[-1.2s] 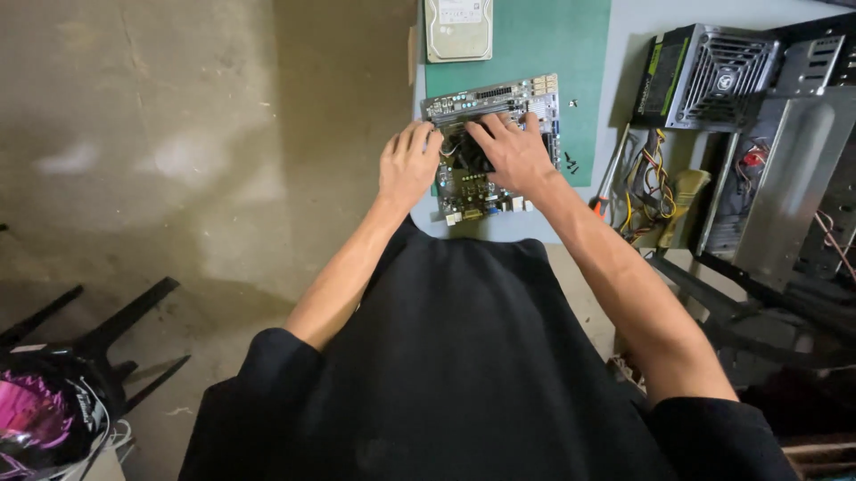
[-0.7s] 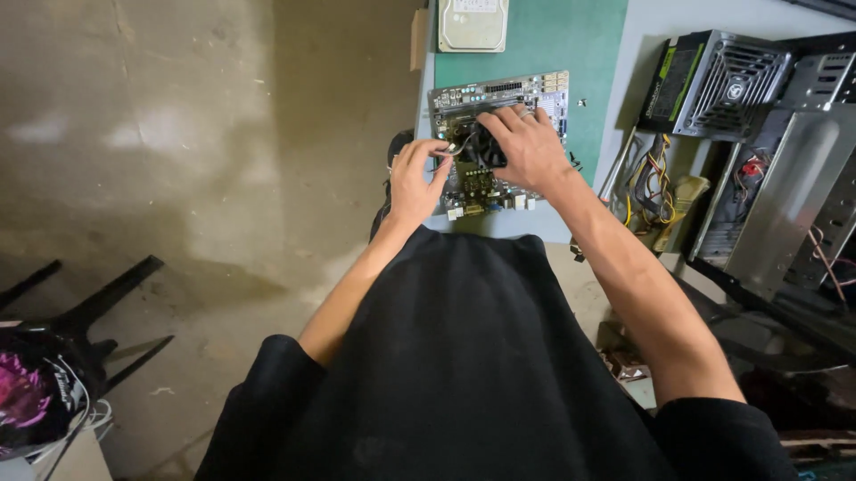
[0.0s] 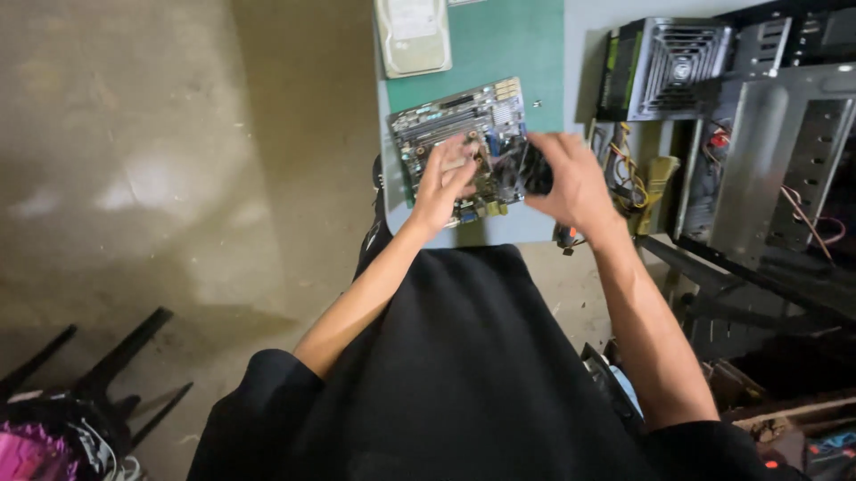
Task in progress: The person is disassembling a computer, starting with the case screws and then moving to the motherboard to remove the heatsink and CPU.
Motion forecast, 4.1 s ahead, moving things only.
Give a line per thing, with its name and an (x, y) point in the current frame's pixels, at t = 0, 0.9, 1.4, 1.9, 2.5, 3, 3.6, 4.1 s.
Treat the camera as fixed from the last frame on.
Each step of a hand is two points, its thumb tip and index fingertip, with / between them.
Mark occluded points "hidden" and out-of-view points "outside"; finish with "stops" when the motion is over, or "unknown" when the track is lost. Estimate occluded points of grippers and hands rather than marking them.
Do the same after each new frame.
black CPU cooler fan with heatsink: (523, 167) (553, 53) (561, 54) (561, 54) (561, 54) (561, 54) (561, 54) hidden
square CPU chip: hidden outside hidden hidden (488, 187) (458, 201) (456, 195) (438, 186)
left hand: (473, 161)/(460, 137) (401, 187)/(399, 177) (377, 201)/(374, 192) (415, 179)/(405, 159) (489, 204)/(477, 154) (462, 207)/(451, 168) (455, 203)/(444, 165) (446, 202)/(411, 159)
right hand: (529, 196)/(528, 134) (541, 40)/outside unknown

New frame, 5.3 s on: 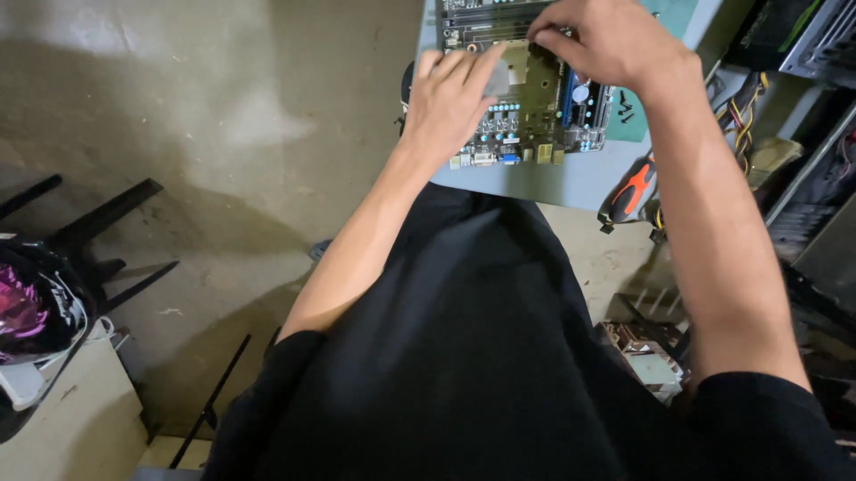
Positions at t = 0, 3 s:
square CPU chip: (496, 77) (512, 63)
left hand: (490, 100)/(499, 48) (500, 78)/(516, 29)
right hand: (544, 35)/(538, 35) (542, 51)/(548, 57)

